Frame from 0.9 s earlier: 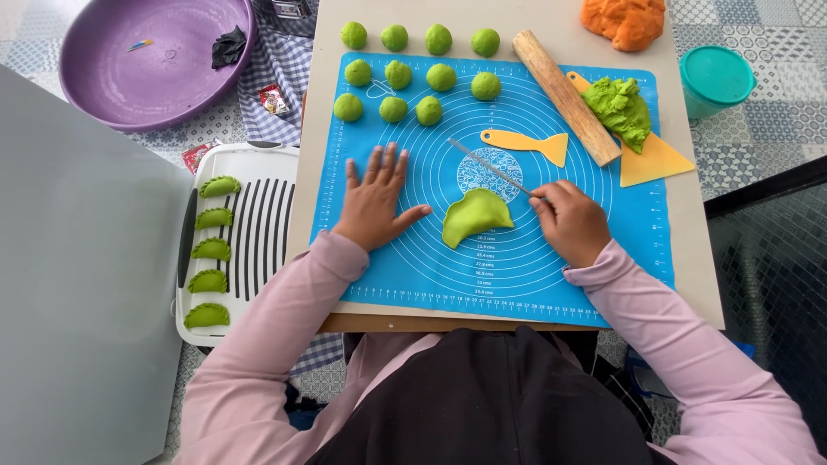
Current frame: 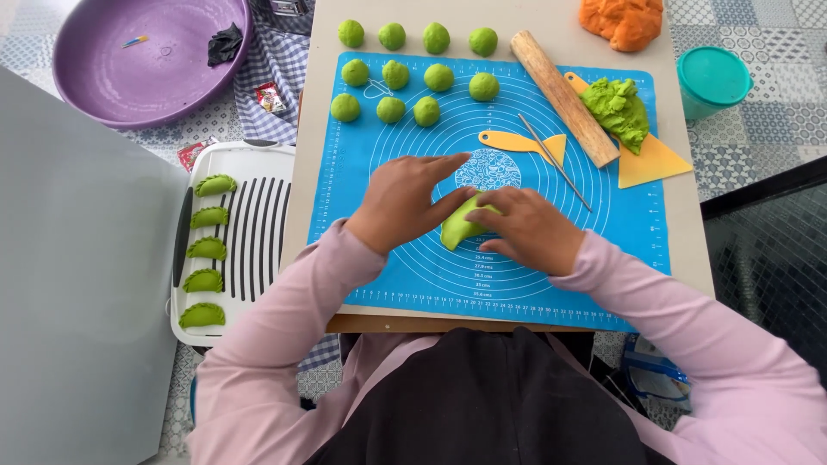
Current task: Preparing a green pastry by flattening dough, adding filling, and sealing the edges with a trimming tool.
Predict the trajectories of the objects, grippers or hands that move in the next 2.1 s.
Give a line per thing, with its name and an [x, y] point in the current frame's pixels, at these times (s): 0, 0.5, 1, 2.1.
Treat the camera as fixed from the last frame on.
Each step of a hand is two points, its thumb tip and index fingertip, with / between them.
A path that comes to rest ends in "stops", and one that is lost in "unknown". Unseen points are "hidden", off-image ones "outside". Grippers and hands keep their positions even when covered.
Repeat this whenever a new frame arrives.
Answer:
folded green pastry: [465, 220] [473, 193] [481, 182] [490, 213]
left hand: [471, 193]/[472, 158] [406, 120]/[436, 126] [469, 163]/[473, 144] [497, 222]/[494, 184]
right hand: [482, 244]/[471, 219] [473, 200]/[460, 186] [474, 162]/[483, 153] [481, 167]/[488, 179]

